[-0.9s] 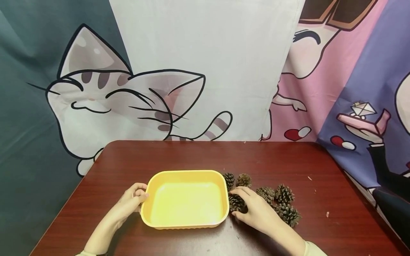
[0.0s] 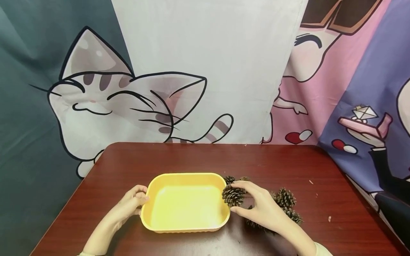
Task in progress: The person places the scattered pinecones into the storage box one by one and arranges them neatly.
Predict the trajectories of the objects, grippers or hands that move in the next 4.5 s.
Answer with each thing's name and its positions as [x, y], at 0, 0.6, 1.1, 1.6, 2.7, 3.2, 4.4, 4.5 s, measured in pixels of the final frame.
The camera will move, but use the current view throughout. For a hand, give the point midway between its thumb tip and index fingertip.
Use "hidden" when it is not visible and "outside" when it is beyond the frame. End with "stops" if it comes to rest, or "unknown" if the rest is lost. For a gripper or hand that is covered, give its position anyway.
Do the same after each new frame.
round brown pinecone: [233, 196] [197, 201] [176, 210] [164, 215] [162, 218] stops
right hand: [231, 198] [194, 203] [172, 213] [156, 220] [158, 206] [174, 205] [228, 184] [227, 185]

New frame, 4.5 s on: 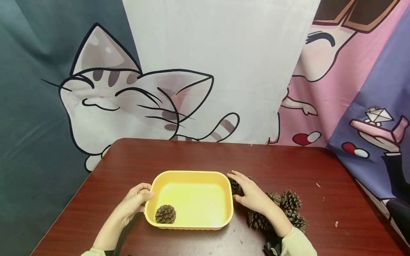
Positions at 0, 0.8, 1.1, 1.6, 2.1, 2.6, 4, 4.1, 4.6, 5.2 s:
small dark pinecone: [234, 185] [234, 188] [235, 186] [238, 183] [235, 178] [209, 180] [173, 195] [173, 195] [169, 196] [168, 197]
right hand: [231, 185] [229, 188] [230, 186] [236, 182] [231, 177] [206, 181] [169, 195] stops

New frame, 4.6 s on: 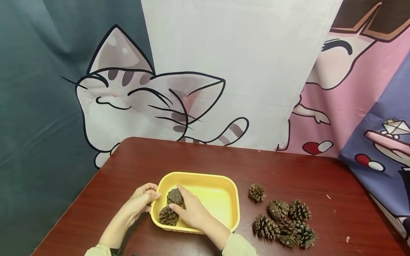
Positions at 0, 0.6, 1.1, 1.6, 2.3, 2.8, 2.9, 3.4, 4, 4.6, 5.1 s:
large tapered pinecone: [265, 227] [265, 227] [265, 227] [265, 227] [265, 227] [265, 227] [265, 227] [265, 227] [266, 227] [262, 219] [239, 205]
right hand: [173, 195] [174, 194] [175, 194] [180, 191] [224, 202] [251, 215] [253, 217] [256, 226] [256, 227] [252, 220] [232, 208]

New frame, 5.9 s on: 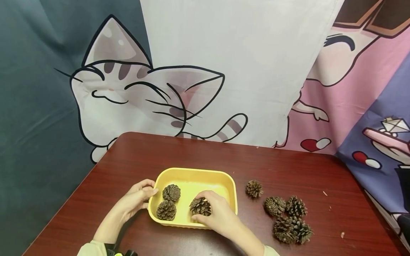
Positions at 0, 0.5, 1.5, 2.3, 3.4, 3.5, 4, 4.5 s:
large tapered pinecone: [201, 208] [191, 207] [184, 208] [186, 211] stops
right hand: [194, 209] [183, 212] [176, 209] [205, 204] [255, 187] [254, 187] [252, 190] [254, 191]

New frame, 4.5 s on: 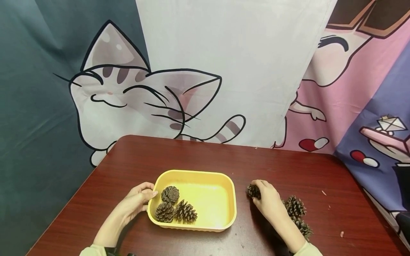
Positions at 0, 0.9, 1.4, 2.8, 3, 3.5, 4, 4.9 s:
small spiky pinecone: [253, 191] [246, 184] [229, 177] [192, 193] [191, 194] [187, 197] stops
right hand: [253, 192] [244, 184] [227, 179] [188, 195] [186, 194] [185, 197] [192, 195] [240, 213]

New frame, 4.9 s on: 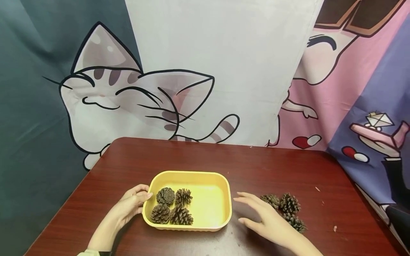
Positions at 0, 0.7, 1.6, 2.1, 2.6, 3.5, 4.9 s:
rough brown pinecone: [278, 227] [278, 227] [277, 229] [277, 229] [272, 227] [241, 204] [206, 209]
right hand: [236, 212] [266, 227] [275, 232] [274, 231] [268, 231] [240, 211] [203, 213]

